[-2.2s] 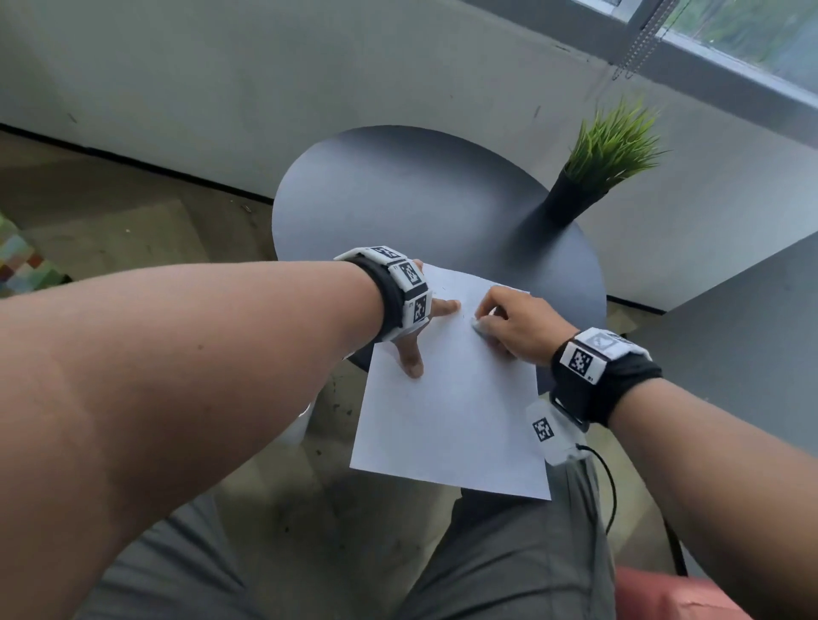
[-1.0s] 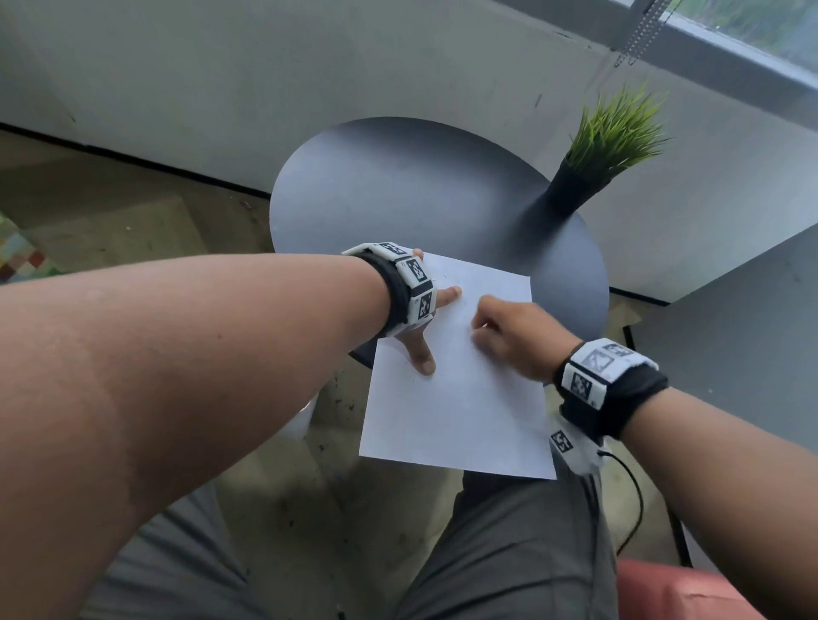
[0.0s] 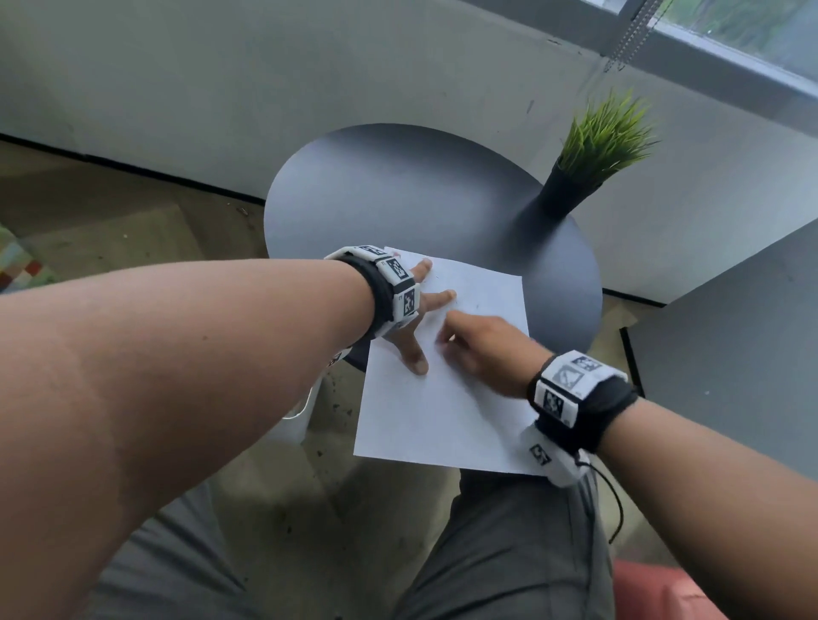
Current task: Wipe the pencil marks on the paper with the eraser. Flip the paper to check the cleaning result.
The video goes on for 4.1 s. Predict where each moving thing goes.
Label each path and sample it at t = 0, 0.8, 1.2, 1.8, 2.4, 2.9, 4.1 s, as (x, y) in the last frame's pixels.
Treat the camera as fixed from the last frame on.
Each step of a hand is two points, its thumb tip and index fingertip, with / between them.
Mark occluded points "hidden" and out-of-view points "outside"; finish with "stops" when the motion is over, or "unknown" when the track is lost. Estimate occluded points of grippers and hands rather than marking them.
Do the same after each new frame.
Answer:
white paper sheet: (451, 359) (451, 359) (430, 347) (397, 388) (465, 225) (438, 202) (399, 331)
small white eraser: (441, 344) (487, 314) (523, 310) (523, 310) (523, 310) hidden (495, 277)
left hand: (430, 377)/(458, 288) (423, 373)/(433, 274) (361, 326)/(343, 290) (327, 336)/(318, 355) (353, 181)/(357, 183) (350, 207)/(342, 225) (405, 336)/(400, 255)
right hand: (448, 348)/(444, 344) (491, 316)/(491, 316) (483, 368)/(479, 344) (450, 399)/(457, 371) (545, 251)/(549, 246) (516, 257)/(503, 256) (504, 267)/(493, 275)

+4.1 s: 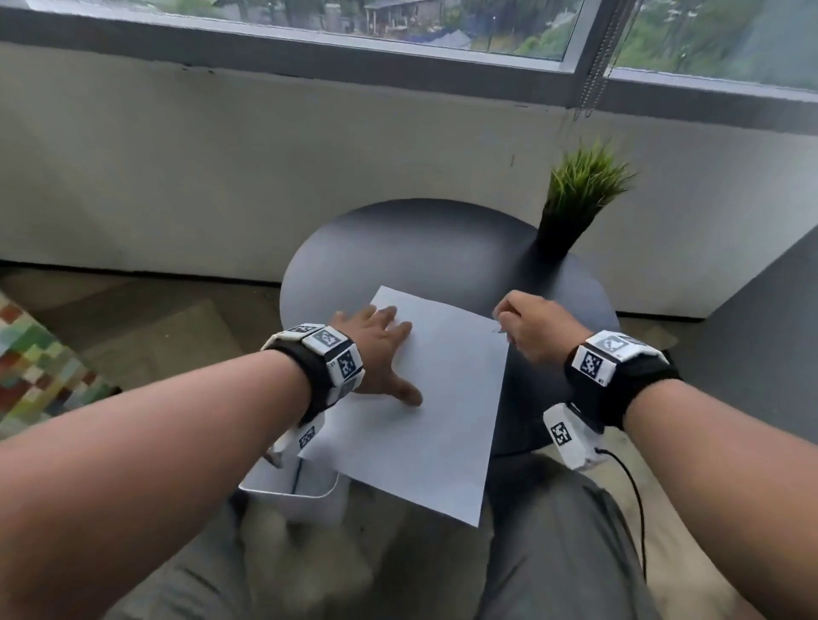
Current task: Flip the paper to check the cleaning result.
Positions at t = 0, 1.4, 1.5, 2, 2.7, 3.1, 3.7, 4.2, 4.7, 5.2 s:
white paper sheet: (415, 394) (415, 388) (415, 388) (419, 373) (419, 368) (419, 368) (419, 368) (420, 366) (424, 368) (425, 379)
small white eraser: (498, 327) (459, 372) (440, 420) (456, 413) (452, 415) (447, 442) (456, 396) (465, 355) (456, 366) (447, 357)
left hand: (421, 398)/(407, 319) (431, 430)/(448, 336) (431, 430)/(447, 336) (442, 444)/(451, 343) (441, 440)/(450, 337) (442, 443)/(451, 336) (440, 441)/(451, 339) (439, 420)/(441, 337) (416, 432)/(425, 335) (417, 440)/(428, 344)
right hand: (507, 316)/(498, 324) (458, 370)/(462, 363) (448, 410)/(445, 405) (464, 409)/(464, 403) (459, 411)/(459, 405) (464, 437)/(459, 433) (460, 396)/(463, 390) (463, 350)/(472, 348) (457, 364)/(463, 360) (447, 355)/(457, 352)

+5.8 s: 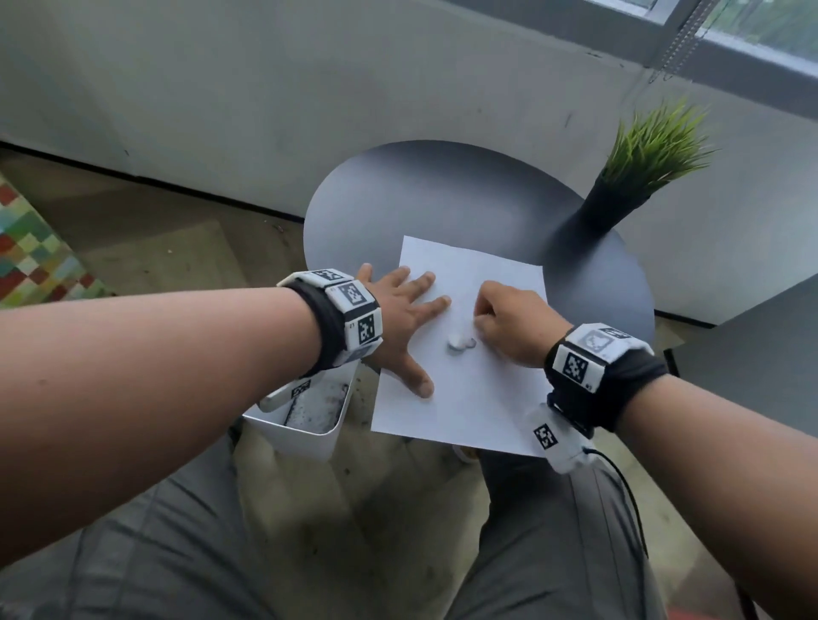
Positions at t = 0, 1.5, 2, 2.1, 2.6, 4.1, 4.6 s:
white paper sheet: (467, 339) (467, 339) (467, 339) (467, 339) (467, 339) (424, 380) (496, 187)
small white eraser: (460, 343) (445, 327) (430, 351) (427, 357) (472, 348) hidden (562, 336)
left hand: (434, 392)/(445, 290) (423, 383)/(435, 282) (423, 379)/(439, 282) (421, 380)/(439, 282) (423, 384)/(444, 289) (408, 289)/(409, 294) (354, 167)/(368, 163)
right hand: (471, 322)/(474, 320) (448, 325)/(455, 322) (473, 308)/(479, 306) (438, 352)/(442, 347) (480, 347)/(478, 343) (519, 342)/(535, 308) (586, 246)/(583, 256)

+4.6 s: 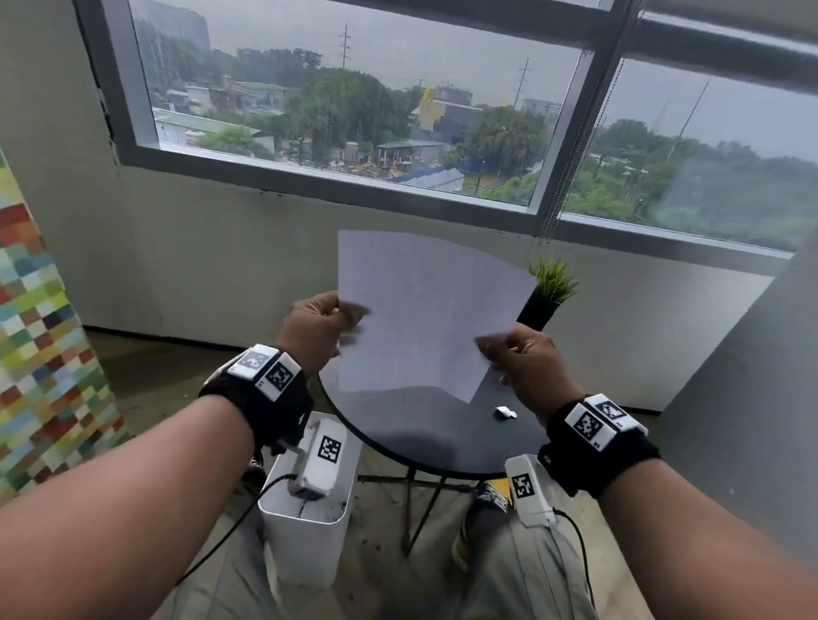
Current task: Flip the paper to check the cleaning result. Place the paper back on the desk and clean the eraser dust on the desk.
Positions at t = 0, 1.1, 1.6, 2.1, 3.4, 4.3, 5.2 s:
white paper sheet: (424, 314) (457, 326) (436, 328) (437, 320) stops
small white eraser: (506, 412) (506, 412) (506, 361) (495, 343) stops
left hand: (358, 313)/(365, 310) (414, 368)/(445, 350) (413, 350)/(425, 344) (419, 344)/(422, 330) (426, 395)/(418, 367) (409, 375)/(383, 349) (433, 399)/(434, 384)
right hand: (480, 339)/(480, 344) (476, 346)/(479, 352) (507, 364)/(506, 361) (497, 342)/(493, 339) (461, 380)/(476, 371) (450, 397)/(472, 375) (433, 382)/(442, 356)

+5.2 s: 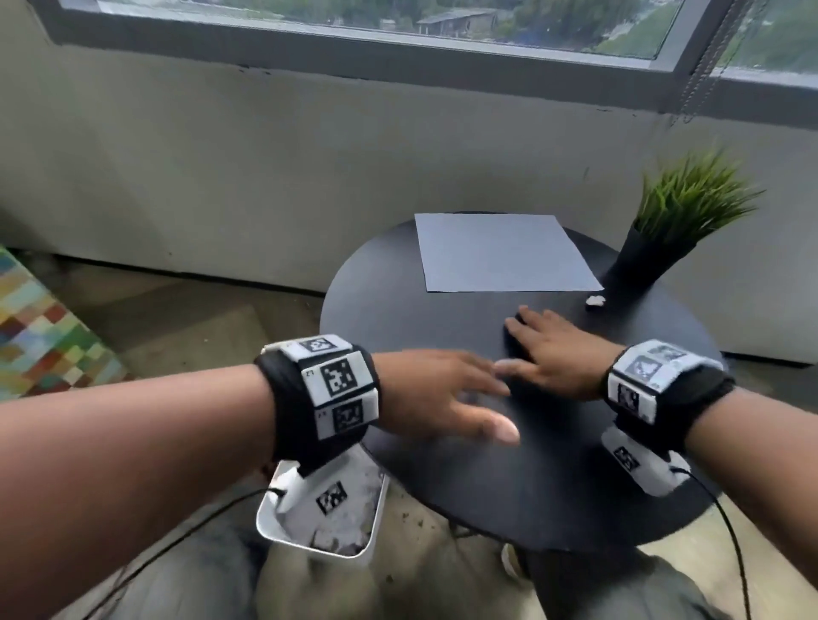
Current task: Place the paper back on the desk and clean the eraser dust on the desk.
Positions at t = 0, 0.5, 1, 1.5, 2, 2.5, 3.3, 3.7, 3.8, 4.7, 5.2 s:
white plastic waste bin: (326, 511) (326, 511) (326, 511) (326, 511) (326, 511) (364, 510) (354, 527) (345, 514) (343, 515) (339, 499) (341, 501)
left hand: (506, 430)/(502, 384) (485, 458)/(492, 433) (516, 466)/(522, 444) (411, 355)/(424, 357) (323, 491)/(306, 476) (334, 500)/(321, 477) (302, 519)/(310, 469) (291, 505)/(307, 466) (288, 504)/(305, 466) (291, 487)/(306, 458) (287, 491)/(299, 459)
right hand: (497, 368)/(510, 321) (482, 341)/(499, 311) (557, 366)/(578, 340) (654, 380)/(673, 361) (442, 537)/(466, 442) (377, 568)/(424, 459) (508, 455)/(553, 414) (439, 480)/(480, 412) (485, 453)/(535, 417) (553, 419)/(603, 400) (405, 398)/(452, 355)

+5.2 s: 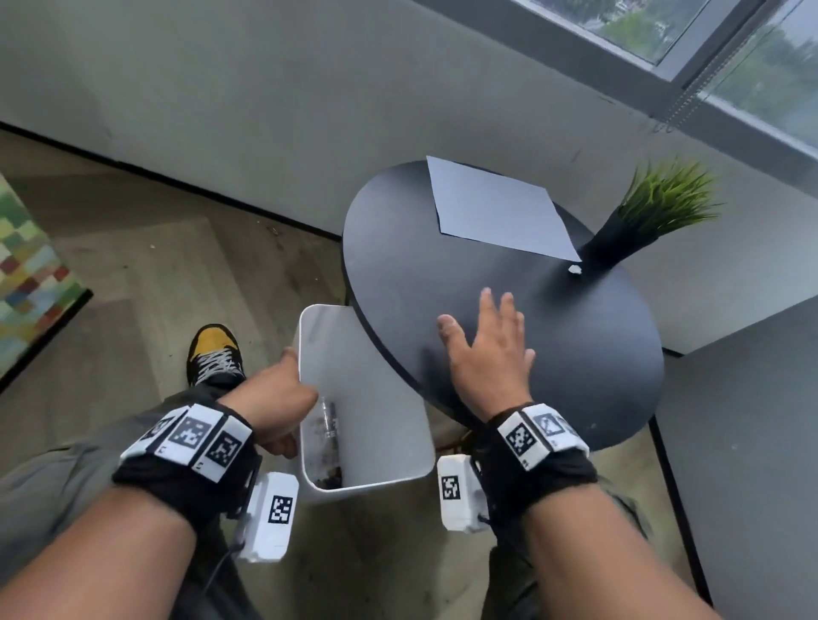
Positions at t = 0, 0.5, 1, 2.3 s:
white plastic waste bin: (363, 403) (355, 401) (359, 409) (359, 429)
left hand: (301, 393)/(307, 368) (302, 389)/(307, 361) (305, 392)/(311, 354) (320, 400)/(319, 381)
right hand: (437, 320)/(473, 291) (383, 322)/(414, 284) (523, 313)/(556, 300) (462, 433)/(440, 413)

